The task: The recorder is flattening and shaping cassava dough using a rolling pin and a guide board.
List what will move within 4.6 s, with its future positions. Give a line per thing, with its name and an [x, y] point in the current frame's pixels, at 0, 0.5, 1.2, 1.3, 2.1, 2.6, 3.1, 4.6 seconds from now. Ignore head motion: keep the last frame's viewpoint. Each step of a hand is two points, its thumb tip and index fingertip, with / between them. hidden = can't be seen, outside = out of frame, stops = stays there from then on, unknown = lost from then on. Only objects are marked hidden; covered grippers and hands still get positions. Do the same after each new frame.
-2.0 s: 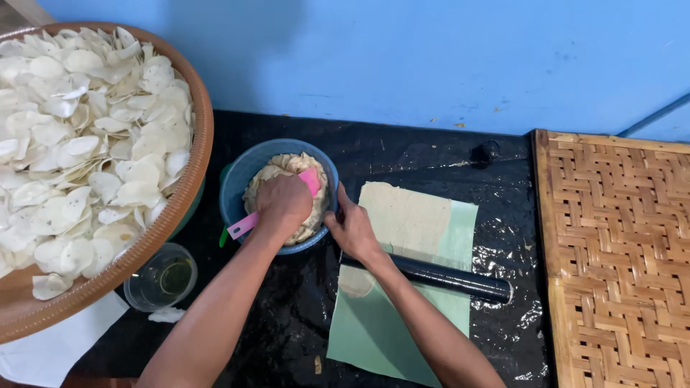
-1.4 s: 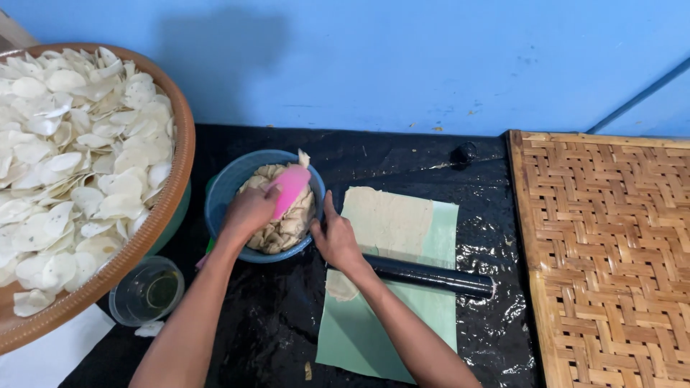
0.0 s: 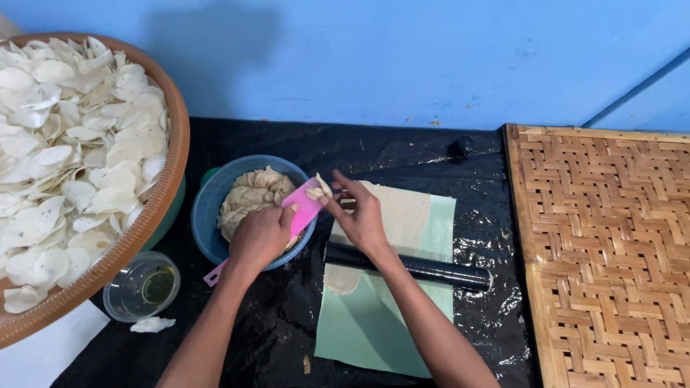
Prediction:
pink spatula: [270, 228] [233, 229] [239, 222] stops
black rolling pin: [408, 267] [408, 267] [414, 271] [415, 272] [411, 278] [423, 229] [418, 245] [422, 220]
small scrap of dough: [319, 190] [421, 215] [436, 223] [436, 223] [436, 239] [437, 236] stops
left hand: [291, 207]/[282, 228] [248, 219]/[237, 213] [398, 281]/[406, 258] [395, 280]/[406, 261] [395, 291]/[405, 269] [405, 235]/[423, 216] [393, 271]/[418, 244] [417, 235]/[414, 208]
right hand: [324, 199]/[335, 170] [430, 219]/[429, 207] [458, 213]/[455, 198] [461, 206]/[459, 191] [448, 250]/[445, 238] [458, 222]/[463, 216] [450, 264]/[467, 234] [467, 195]/[475, 184]

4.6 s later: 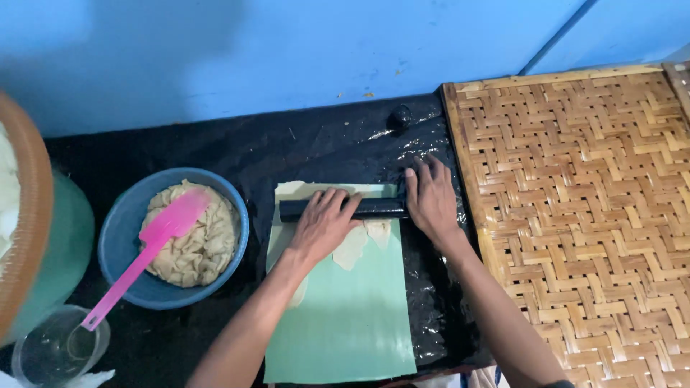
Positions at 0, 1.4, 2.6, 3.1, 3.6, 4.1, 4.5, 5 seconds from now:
black rolling pin: [364, 208] [367, 265] [364, 231] [360, 225] [366, 187] [366, 225] [365, 245] [365, 232]
left hand: [362, 224]/[355, 195] [356, 281]/[356, 250] [371, 230]/[349, 188] [367, 219]/[351, 187] [371, 143]/[347, 112] [368, 244]/[361, 213] [359, 262]/[356, 236] [365, 246]/[355, 210]
right hand: [410, 172]/[418, 156] [415, 281]/[427, 256] [399, 223]/[413, 193] [394, 218]/[407, 188] [394, 145]/[400, 137] [387, 188]/[394, 195] [391, 255]/[398, 232] [390, 220]/[384, 198]

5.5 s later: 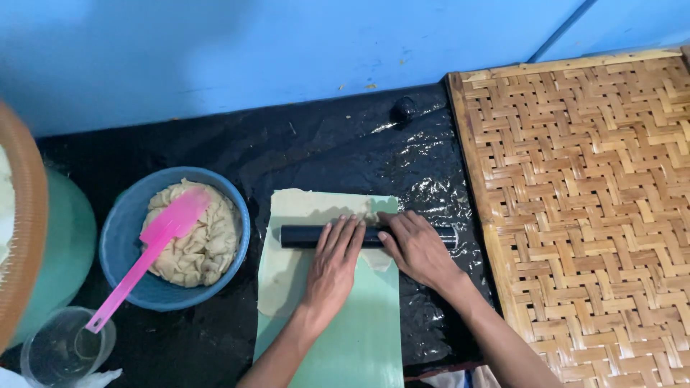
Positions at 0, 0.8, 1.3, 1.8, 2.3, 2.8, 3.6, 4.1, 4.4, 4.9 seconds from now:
black rolling pin: [369, 236] [370, 213] [362, 227] [362, 202] [360, 217] [362, 184] [362, 160] stops
left hand: [350, 253]/[360, 222] [359, 228]/[364, 197] [361, 248]/[356, 214] [367, 186]/[353, 155] [368, 213]/[351, 180] [373, 148]/[351, 116] [349, 145]/[333, 140] stops
right hand: [381, 237]/[382, 217] [406, 202]/[409, 189] [400, 225]/[414, 194] [399, 168]/[406, 143] [393, 218]/[405, 188] [396, 152]/[408, 128] [390, 182]/[393, 177] [384, 184]/[385, 187] [381, 176]/[382, 186] [375, 182]/[372, 179]

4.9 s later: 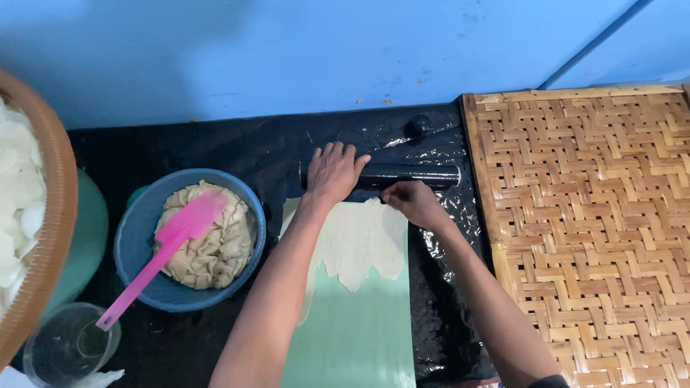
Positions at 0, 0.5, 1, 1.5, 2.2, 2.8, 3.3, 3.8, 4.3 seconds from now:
black rolling pin: [379, 175] [381, 176] [380, 174] [382, 165] [339, 230] [375, 255] [380, 253] [382, 279] [385, 304]
left hand: [367, 158]/[350, 157] [367, 158]/[351, 156] [367, 156]/[351, 157] [369, 177]/[361, 156] [317, 260]/[316, 252] [361, 281]/[359, 248] [371, 254]/[365, 218] [372, 314]/[360, 267] [350, 323]/[351, 291]
right hand: [388, 200]/[385, 197] [374, 199]/[375, 197] [369, 202]/[370, 196] [390, 207]/[394, 204] [377, 285]/[378, 273] [393, 292]/[391, 281] [400, 233]/[407, 203] [403, 297]/[419, 261] [392, 359]/[394, 353]

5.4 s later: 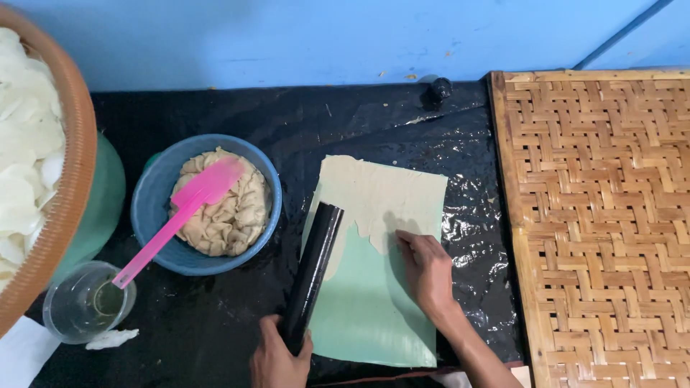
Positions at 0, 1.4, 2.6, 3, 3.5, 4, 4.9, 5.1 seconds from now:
pink spatula: [179, 219] [179, 219] [164, 203] [179, 209] [178, 198] [189, 214] [215, 226] [235, 268]
black rolling pin: [309, 278] [295, 227] [284, 248] stops
green guide board: [373, 263] [391, 253] [385, 254] stops
round lump of dough: hidden hidden hidden hidden hidden hidden [260, 172] [283, 213]
left hand: [309, 340]/[279, 322] [288, 262]/[263, 243] [190, 181]/[191, 185] [208, 173]/[199, 178] [232, 187]/[210, 182] [227, 182]/[209, 191] [245, 195]/[243, 213] [258, 243]/[251, 247]
right hand: [403, 247]/[401, 232] [334, 268]/[331, 253] [256, 232]/[276, 186] [253, 233]/[272, 186] [255, 228]/[275, 184] [255, 228]/[279, 185] [258, 224]/[271, 190] [288, 232]/[307, 194]

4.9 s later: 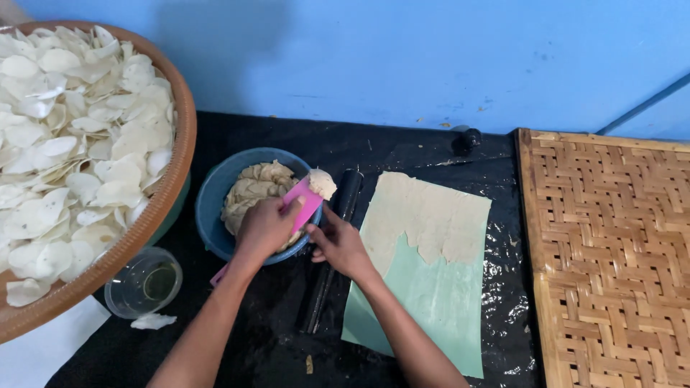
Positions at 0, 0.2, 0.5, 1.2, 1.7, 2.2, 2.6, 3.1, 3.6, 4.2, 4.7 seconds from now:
pink spatula: [270, 227] [285, 264] [295, 280] [233, 239] stops
black rolling pin: [331, 250] [331, 250] [331, 250] [343, 242] [400, 240] [402, 241] [408, 228] [416, 232] [414, 231] [412, 248] [419, 241]
green guide board: [416, 271] [416, 271] [416, 271] [423, 272] [432, 267] [430, 272] [434, 272] [430, 275] [424, 262] stops
round lump of dough: [321, 183] [342, 215] [391, 233] [417, 246] stops
left hand: [302, 203]/[295, 219] [312, 242]/[302, 247] [315, 259]/[309, 263] [331, 276]/[318, 261] [367, 268]/[366, 231] [389, 256]/[392, 225] [400, 225]/[387, 190] [389, 250]/[388, 222] [394, 246]/[398, 217] [400, 278]/[400, 239] [397, 253]/[400, 227]
right hand: [309, 229]/[320, 203] [341, 235]/[360, 204] [387, 242]/[401, 216] [392, 335]/[388, 288] [424, 355]/[413, 315] [428, 219]/[433, 191] [427, 195]/[440, 170] [444, 380]/[412, 329] [436, 219]/[443, 199] [439, 251]/[454, 221] [450, 230]/[456, 210]

